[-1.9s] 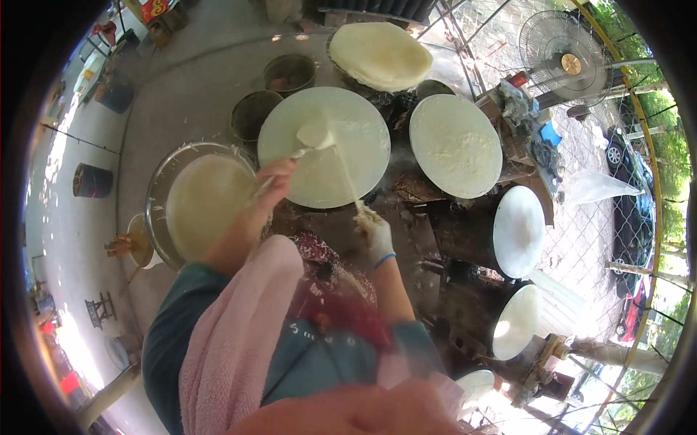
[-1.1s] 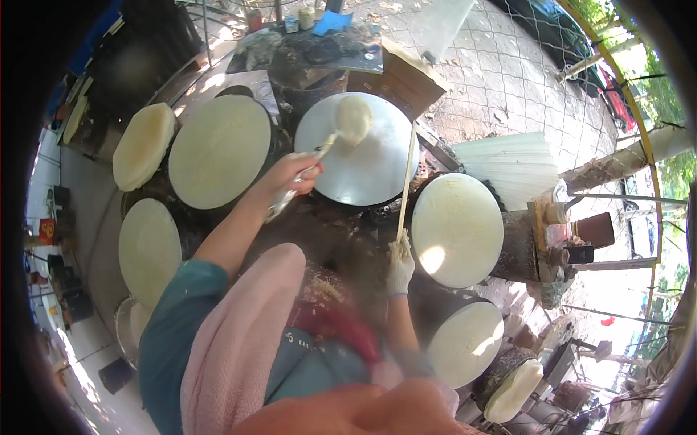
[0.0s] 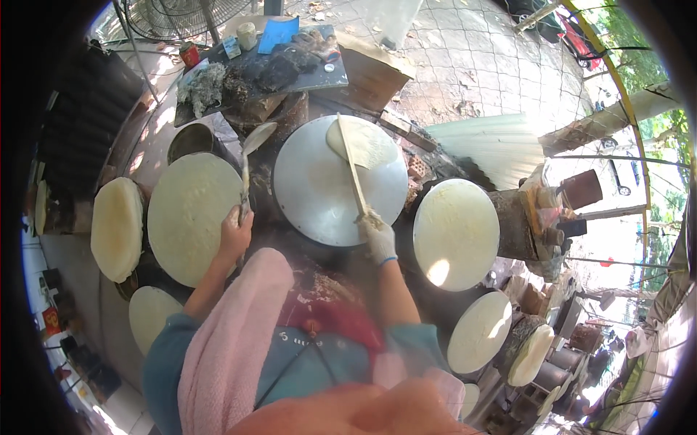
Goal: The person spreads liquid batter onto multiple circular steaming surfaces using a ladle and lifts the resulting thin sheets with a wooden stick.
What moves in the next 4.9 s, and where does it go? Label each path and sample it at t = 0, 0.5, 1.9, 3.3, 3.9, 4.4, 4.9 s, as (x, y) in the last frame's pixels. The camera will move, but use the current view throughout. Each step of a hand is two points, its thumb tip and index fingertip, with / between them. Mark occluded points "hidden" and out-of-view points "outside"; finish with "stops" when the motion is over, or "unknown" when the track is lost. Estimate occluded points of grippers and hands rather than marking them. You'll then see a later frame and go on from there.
metal ladle: (245, 172) (232, 194) (268, 201) (251, 233) (276, 243) (270, 253) (292, 233)
flat wooden stick: (354, 174) (384, 169) (337, 178) (357, 206) (355, 221) (378, 140) (396, 198)
left hand: (251, 211)/(249, 214) (246, 234)/(246, 240) (265, 234)/(256, 233) (259, 278)/(252, 273) (285, 283)/(280, 280) (286, 296)/(278, 292) (302, 276)/(297, 275)
right hand: (368, 220)/(367, 215) (390, 205)/(386, 202) (383, 193)/(378, 190) (353, 243)/(353, 249) (376, 253)/(381, 242) (390, 171)/(398, 164) (394, 239)/(391, 234)

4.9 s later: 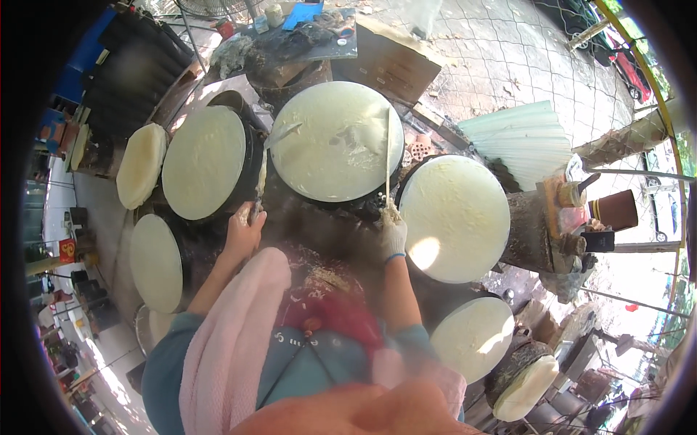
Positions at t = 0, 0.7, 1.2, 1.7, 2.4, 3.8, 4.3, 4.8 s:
metal ladle: (262, 172) (317, 134) (286, 157) (255, 135) (330, 196) (447, 414) (433, 423) (412, 415)
flat wooden stick: (388, 165) (378, 189) (341, 182) (375, 169) (401, 289) outside outside (449, 429)
left hand: (263, 214)/(261, 214) (319, 147)/(315, 152) (291, 167)/(289, 171) (242, 142)/(248, 148) (301, 191)/(308, 206) (441, 409)/(434, 414) (423, 422)/(420, 427) (394, 416)/(397, 421)
right hand: (381, 207)/(379, 204) (362, 236)/(368, 228) (349, 230)/(354, 222) (346, 210)/(346, 207) (365, 315)/(377, 312) outside outside outside

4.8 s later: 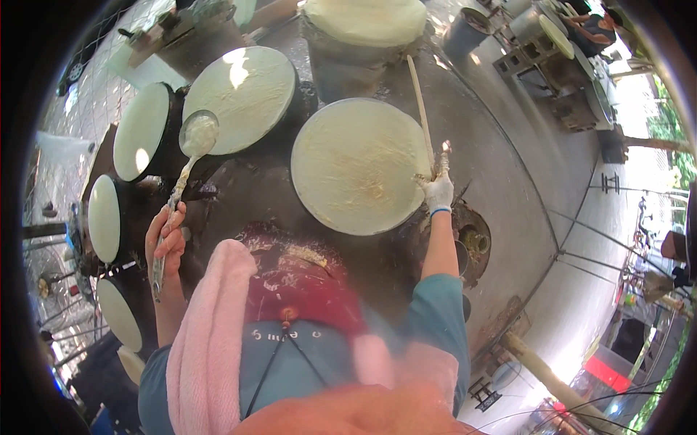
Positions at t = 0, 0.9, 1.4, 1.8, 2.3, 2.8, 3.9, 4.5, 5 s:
metal ladle: (181, 183) (145, 192) (155, 287) (183, 334) (252, 418) (265, 386) outside (229, 413) (328, 247)
flat wooden stick: (423, 117) outside outside outside (188, 223) (252, 341) (269, 369) (299, 293) (425, 235)
thin round cooked sheet: (360, 166) (355, 75) outside (364, 5) hidden hidden hidden (371, 10) (371, 10)
left hand: (164, 208)/(180, 205) (139, 211)/(148, 209) (159, 308)/(162, 296) (194, 362)/(192, 346) (257, 420)/(259, 416) (281, 389)/(283, 388) outside (237, 418)/(248, 418) (319, 256)/(330, 269)
right hand: (420, 179)/(441, 163) (440, 13)/outside outside (332, 5)/outside (249, 235)/(233, 223) (282, 341)/(269, 328) (321, 364)/(307, 357) (347, 326)/(342, 309) (416, 291)/(423, 279)

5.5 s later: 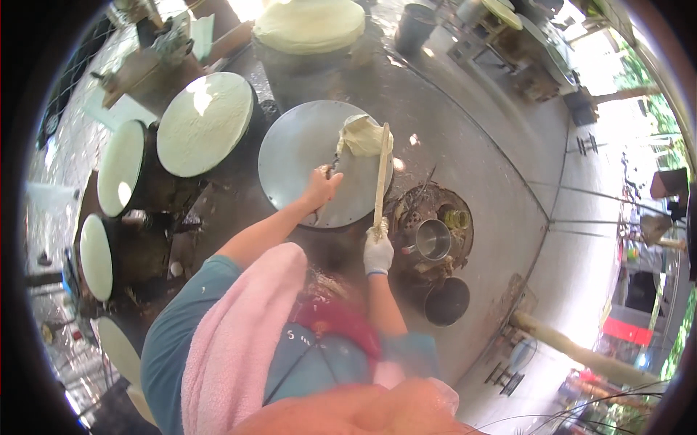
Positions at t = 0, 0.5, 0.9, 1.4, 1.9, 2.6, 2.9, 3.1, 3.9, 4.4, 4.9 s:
metal ladle: (337, 158) (277, 138) (236, 155) (219, 189) (214, 204) (239, 167) (257, 172) (263, 217) (180, 220) (204, 229) (220, 236)
flat wooden stick: (381, 183) (360, 161) (349, 149) (338, 155) (363, 135) (329, 174) (327, 158) (330, 194) (327, 204) (339, 215) (329, 216)
left hand: (342, 175)/(338, 176) (267, 172)/(267, 166) (232, 190)/(231, 194) (226, 221)/(226, 226) (226, 233)/(226, 240) (240, 196)/(234, 198) (246, 201)/(240, 200) (252, 247)/(248, 247) (188, 251)/(189, 252) (216, 260)/(217, 264) (231, 269)/(232, 273)
right hand: (371, 229)/(384, 220) (350, 211)/(355, 205) (352, 199)/(354, 193) (366, 192)/(367, 183) (385, 176)/(383, 168) (380, 189)/(375, 183) (372, 177)/(368, 173) (382, 215)/(374, 205) (312, 226)/(309, 231) (334, 238)/(337, 243) (359, 241)/(359, 242)

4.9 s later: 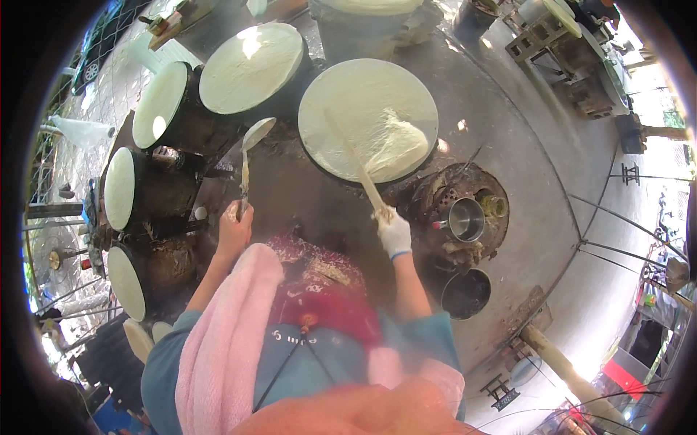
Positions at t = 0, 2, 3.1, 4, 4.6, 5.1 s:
metal ladle: (245, 171) (306, 142) (149, 92) (136, 96) (156, 74) (176, 54)
flat wooden stick: (363, 174) (391, 167) (315, 84) outside outside outside
thin round cooked sheet: (251, 69) (251, 69) (251, 69) (244, 64) outside outside
left hand: (249, 206)/(249, 211) (302, 148)/(313, 152) (148, 103)/(154, 108) (130, 109)/(137, 108) (148, 85)/(153, 87) (167, 68)/(173, 68)
right hand: (389, 205)/(389, 207) (394, 197)/(396, 189) (322, 126)/(335, 113) (267, 41)/(276, 28) outside outside

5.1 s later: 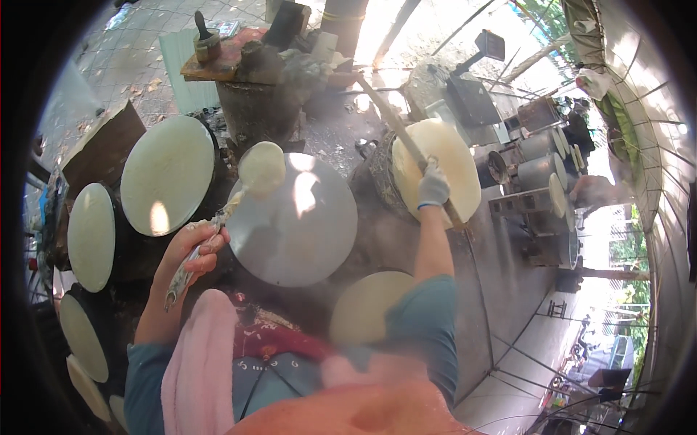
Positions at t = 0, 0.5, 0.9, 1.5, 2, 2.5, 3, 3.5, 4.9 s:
metal ladle: (231, 204) (281, 211) (298, 207) (222, 191) (190, 210) (185, 231) (191, 216) (217, 218) (169, 256)
flat wooden stick: (405, 139) (403, 164) (346, 234) (314, 223) (304, 216) (327, 198) (299, 206) (287, 221) (308, 258)
left hand: (213, 223)/(225, 236) (272, 225)/(275, 240) (291, 227)/(287, 216) (205, 224)/(209, 216) (187, 242)/(185, 244) (188, 258)/(186, 262) (191, 242)/(187, 240) (200, 242)/(196, 241) (171, 289)/(172, 292)
right hand: (432, 172)/(436, 160) (409, 207)/(424, 190) (331, 287)/(350, 277) (302, 269)/(307, 263) (321, 262)/(324, 252) (340, 245)/(339, 237) (336, 240)/(333, 234) (326, 256)/(323, 245) (293, 286)/(292, 292)

